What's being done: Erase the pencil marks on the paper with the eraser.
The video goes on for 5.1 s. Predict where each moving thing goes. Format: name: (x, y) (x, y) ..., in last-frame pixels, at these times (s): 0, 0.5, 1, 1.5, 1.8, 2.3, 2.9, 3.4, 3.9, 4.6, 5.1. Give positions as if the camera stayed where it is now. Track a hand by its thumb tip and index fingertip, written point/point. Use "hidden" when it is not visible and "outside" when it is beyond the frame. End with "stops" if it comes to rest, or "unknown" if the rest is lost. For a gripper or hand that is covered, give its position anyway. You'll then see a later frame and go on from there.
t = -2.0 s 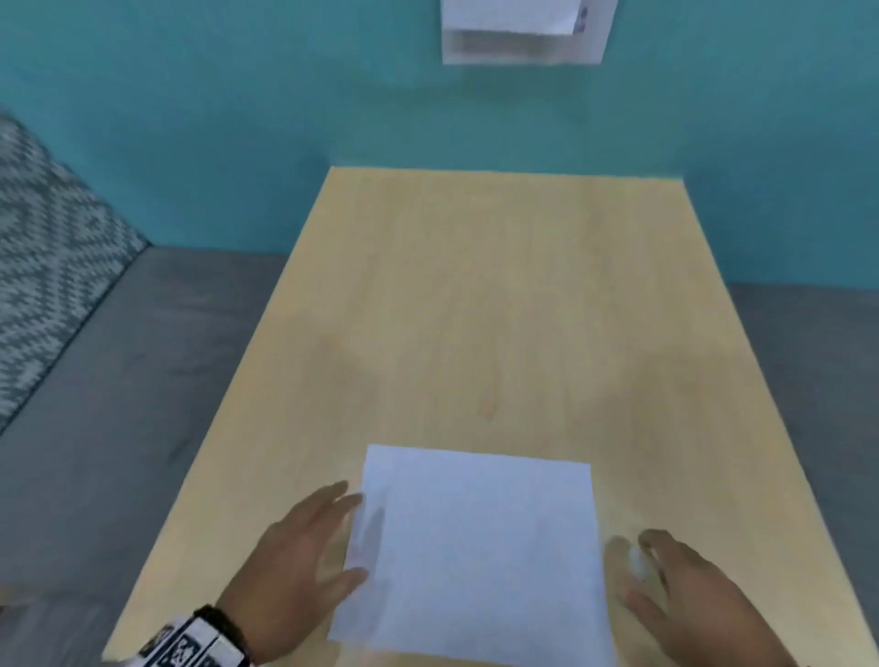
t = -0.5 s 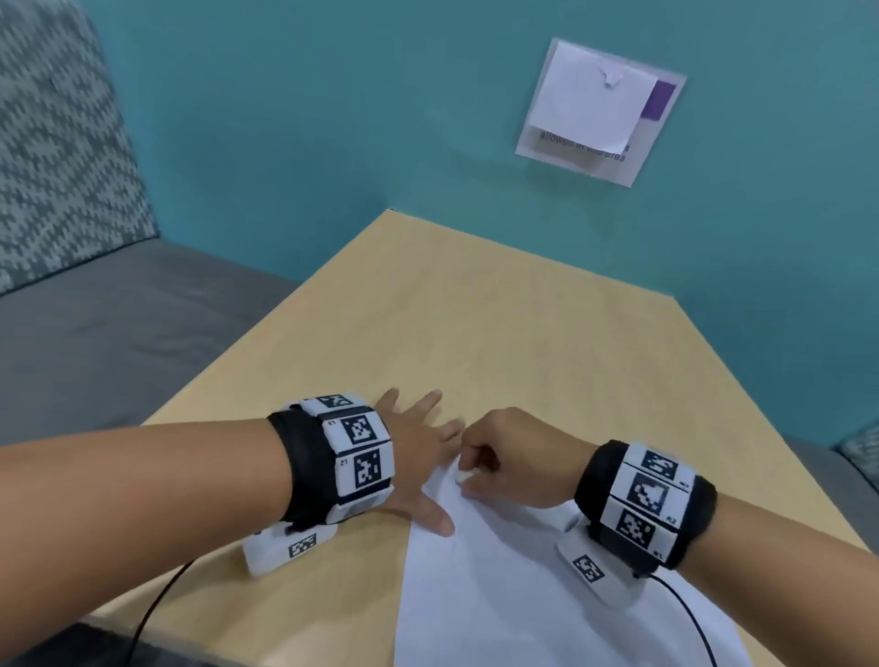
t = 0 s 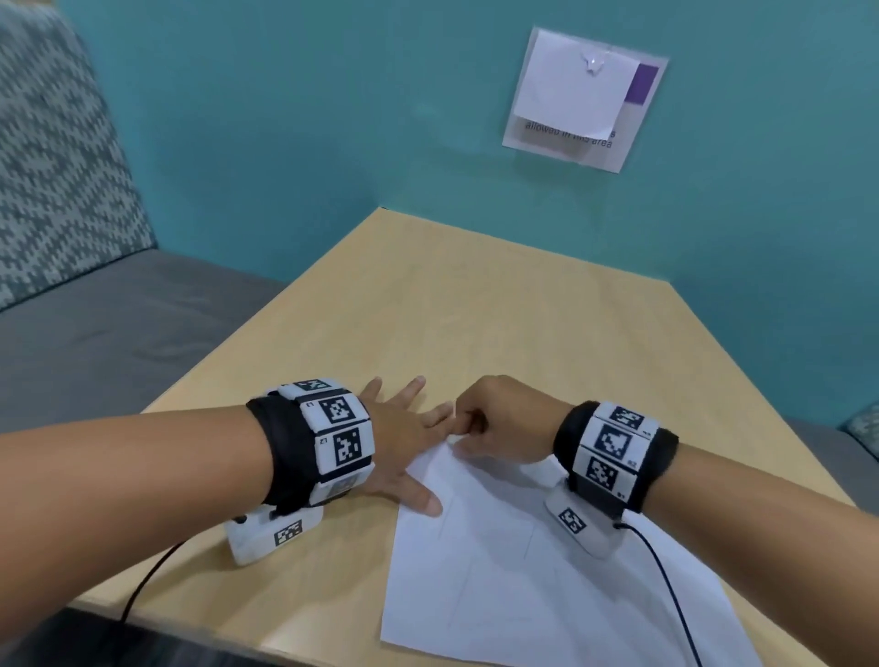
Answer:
small white eraser: (456, 440) (455, 448) (456, 439) (451, 472) (462, 459) (470, 456) (467, 461) (490, 449) (496, 460) (481, 503) (491, 470)
white paper sheet with pencil marks: (543, 557) (543, 564) (538, 552) (550, 557) (549, 549) (544, 550) (550, 555) (550, 555) (555, 554) (553, 551) (564, 539)
left hand: (440, 510)/(463, 420) (439, 510)/(460, 420) (438, 512)/(459, 415) (434, 512)/(455, 423) (433, 510)/(451, 419) (455, 518)/(476, 431) (456, 522)/(473, 434) (454, 522)/(465, 426) (455, 521)/(464, 426) (456, 517)/(464, 422) (440, 560)/(464, 444)
right hand: (459, 443)/(473, 439) (466, 447)/(477, 446) (465, 438)/(477, 437) (458, 467)/(468, 465) (465, 460)/(470, 455) (480, 459)/(491, 460) (473, 463)/(482, 461) (494, 452)/(501, 452) (500, 467)/(508, 466) (492, 504)/(498, 504) (500, 467)/(509, 472)

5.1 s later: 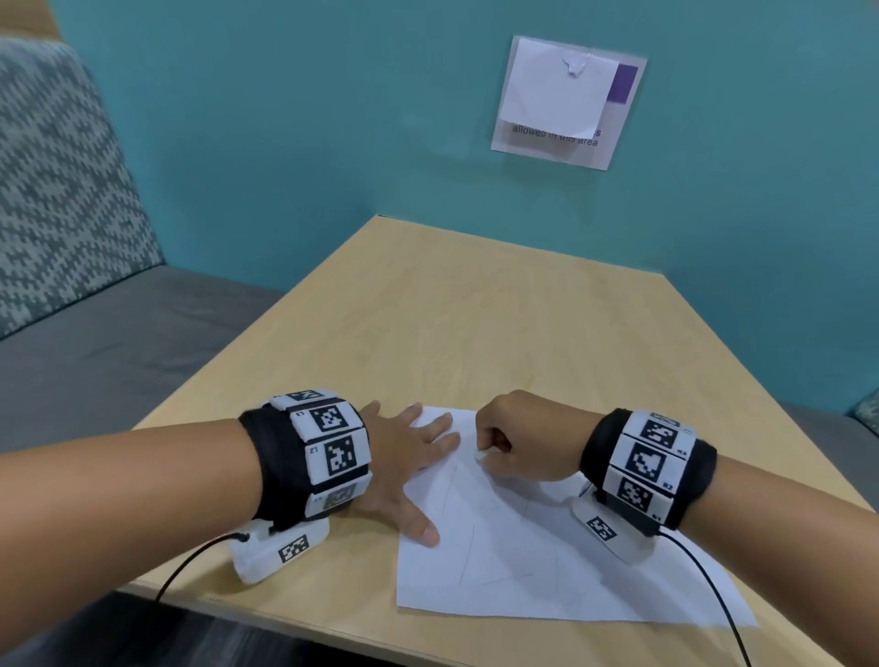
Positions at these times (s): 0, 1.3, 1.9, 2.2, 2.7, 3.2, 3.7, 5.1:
small white eraser: (482, 455) (470, 464) (478, 468) (472, 484) (483, 468) (483, 472) (481, 501) (489, 504)
left hand: (434, 538)/(456, 432) (432, 541)/(461, 429) (429, 538)/(455, 427) (429, 535)/(455, 427) (441, 525)/(473, 423) (457, 549)/(498, 455) (457, 546)/(494, 439) (456, 544)/(483, 436)
right hand: (490, 451)/(499, 455) (482, 460)/(494, 460) (486, 467)/(492, 469) (481, 483)/(491, 483) (493, 470)/(500, 471) (491, 476)/(495, 476) (491, 499)/(493, 498) (501, 497)/(507, 497)

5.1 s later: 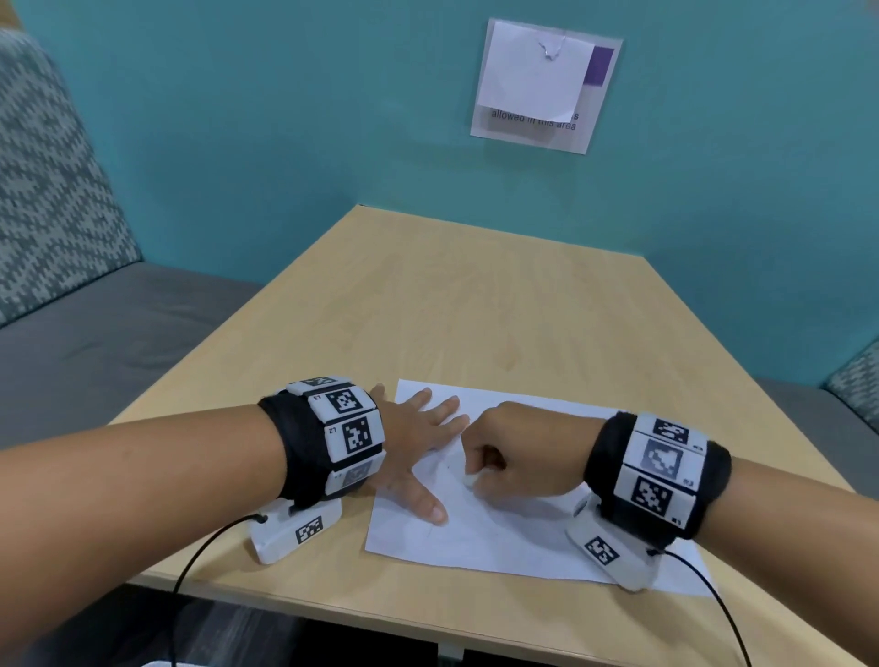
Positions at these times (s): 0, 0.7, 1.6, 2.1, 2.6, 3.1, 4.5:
small white eraser: (471, 480) (480, 455) (458, 485) (443, 542) (471, 478) (471, 499) (477, 518)
white paper sheet with pencil marks: (525, 484) (524, 465) (510, 459) stops
left hand: (440, 520)/(466, 416) (453, 511)/(465, 410) (425, 555)/(460, 434) (427, 552)/(456, 429) (424, 553)/(456, 429) (423, 554)/(453, 428) (461, 551)/(496, 465)
right hand: (483, 473)/(488, 473) (488, 449)/(500, 456) (468, 480)/(468, 485) (453, 543)/(457, 542) (479, 476)/(481, 476) (476, 496)/(476, 492) (484, 516)/(484, 515)

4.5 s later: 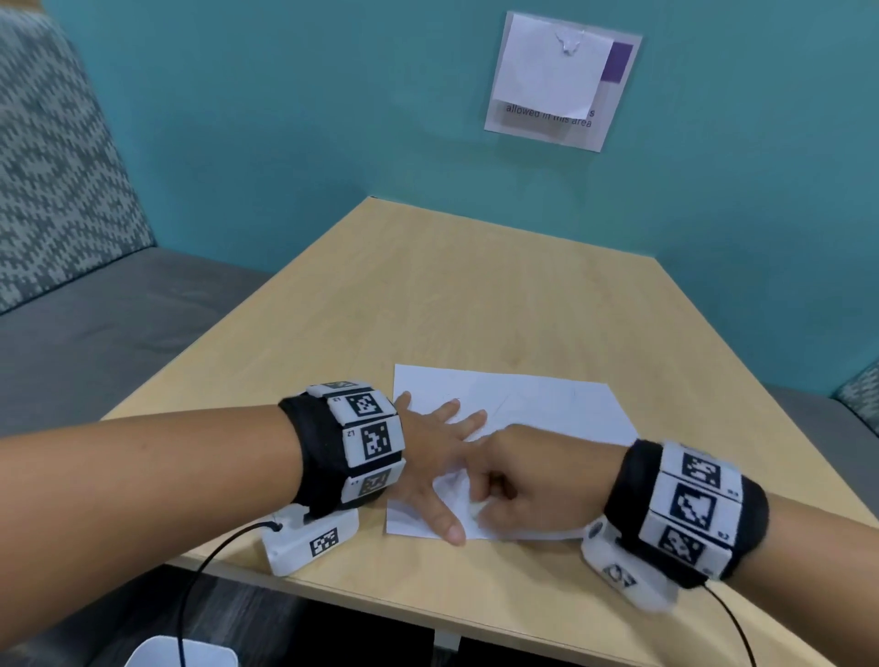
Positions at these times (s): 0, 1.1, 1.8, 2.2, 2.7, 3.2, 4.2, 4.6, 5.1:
small white eraser: (478, 509) (496, 511) (503, 482) (501, 506) (506, 507) (498, 517) (513, 414) (481, 455) (479, 448)
white paper sheet with pencil marks: (514, 451) (513, 452) (513, 451) (511, 451) (509, 451) (510, 452) (503, 516) (493, 491) (492, 504)
left hand: (460, 540)/(498, 458) (457, 539)/(498, 433) (456, 540)/(499, 435) (455, 537)/(490, 431) (454, 538)/(489, 431) (452, 538)/(490, 431) (482, 490)/(507, 395) (471, 491)/(511, 405) (469, 494)/(502, 419)
right hand: (484, 507)/(485, 506) (500, 509)/(500, 503) (506, 484)/(507, 482) (504, 505)/(503, 498) (512, 502)/(511, 500) (500, 516)/(502, 510) (521, 415)/(530, 422) (491, 453)/(496, 457) (483, 449)/(490, 448)

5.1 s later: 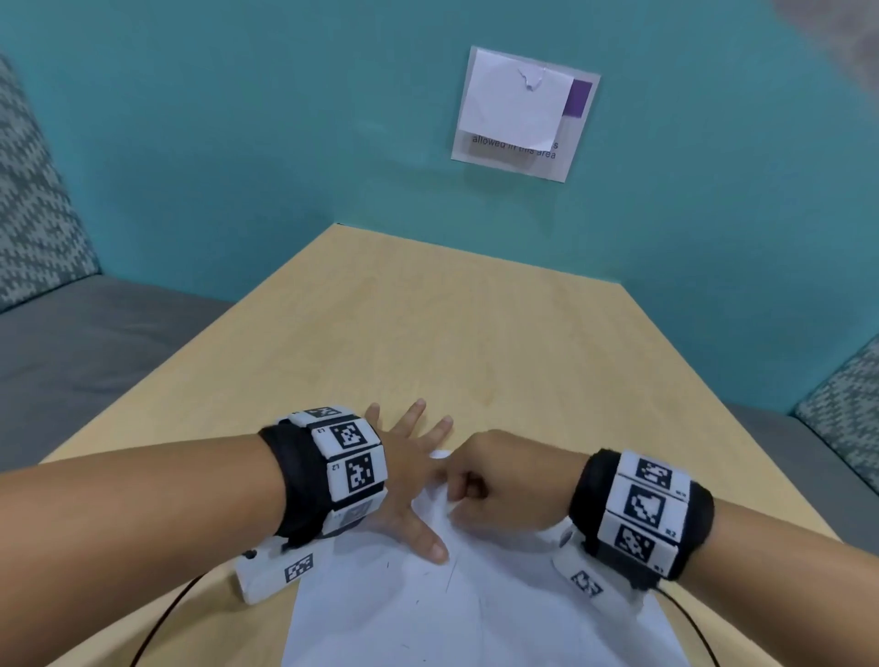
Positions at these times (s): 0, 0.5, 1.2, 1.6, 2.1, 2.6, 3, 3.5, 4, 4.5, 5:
small white eraser: (450, 507) (484, 471) (482, 472) (480, 477) (476, 489) (483, 491) (489, 489) (499, 482) (494, 496) (499, 487) (501, 496)
left hand: (441, 562)/(475, 468) (441, 562)/(473, 448) (438, 563)/(470, 448) (460, 554)/(489, 451) (459, 556)/(485, 452) (458, 558)/(483, 448) (458, 559)/(483, 447) (464, 553)/(490, 453) stops
right hand: (456, 509)/(463, 507) (487, 470)/(493, 469) (483, 474)/(489, 472) (484, 477)/(486, 475) (478, 494)/(482, 488) (488, 494)/(491, 489) (491, 492)/(496, 490) (503, 484)/(507, 479) (497, 501)/(501, 497) (502, 488)/(506, 484) (501, 499)/(507, 496)

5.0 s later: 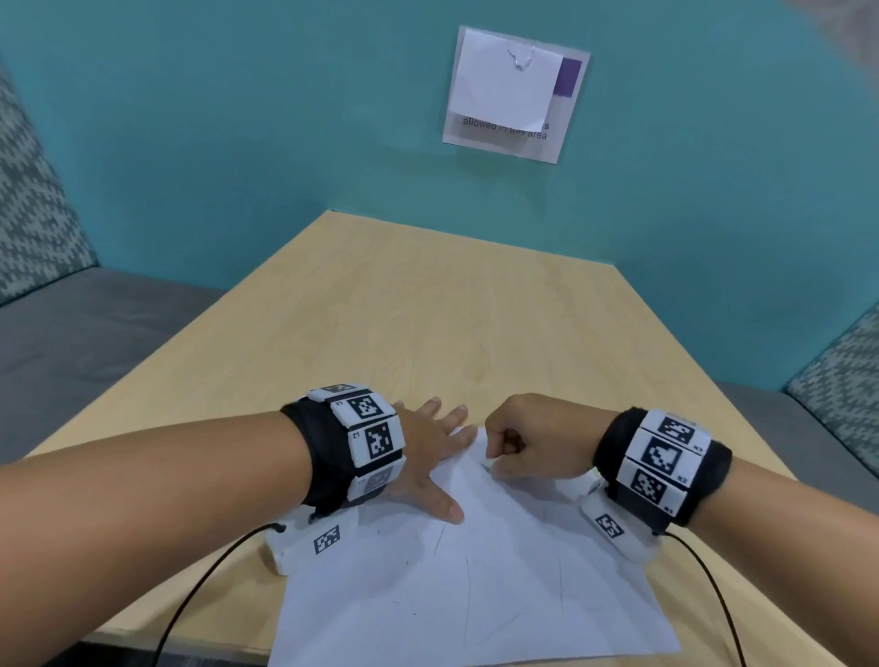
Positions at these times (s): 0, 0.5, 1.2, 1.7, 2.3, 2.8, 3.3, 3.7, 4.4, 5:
small white eraser: (489, 463) (493, 463) (476, 474) (451, 513) (445, 538) (462, 523) (484, 480) (487, 493) (474, 521) (487, 511)
white paper sheet with pencil marks: (464, 539) (464, 537) (467, 522) stops
left hand: (456, 519)/(474, 426) (456, 518)/(474, 426) (429, 566)/(467, 439) (429, 569)/(473, 445) (430, 571)/(468, 449) (430, 571)/(468, 440) (429, 568)/(465, 438) (428, 568)/(465, 437) (467, 550)/(495, 461) (466, 549)/(496, 447)
right hand: (489, 466)/(495, 463) (497, 468)/(504, 465) (482, 472)/(487, 470) (460, 511)/(461, 510) (453, 535)/(458, 533) (473, 518)/(476, 518) (492, 481)/(495, 479) (494, 493)/(497, 492) (482, 518)/(485, 515) (488, 510)/(491, 505)

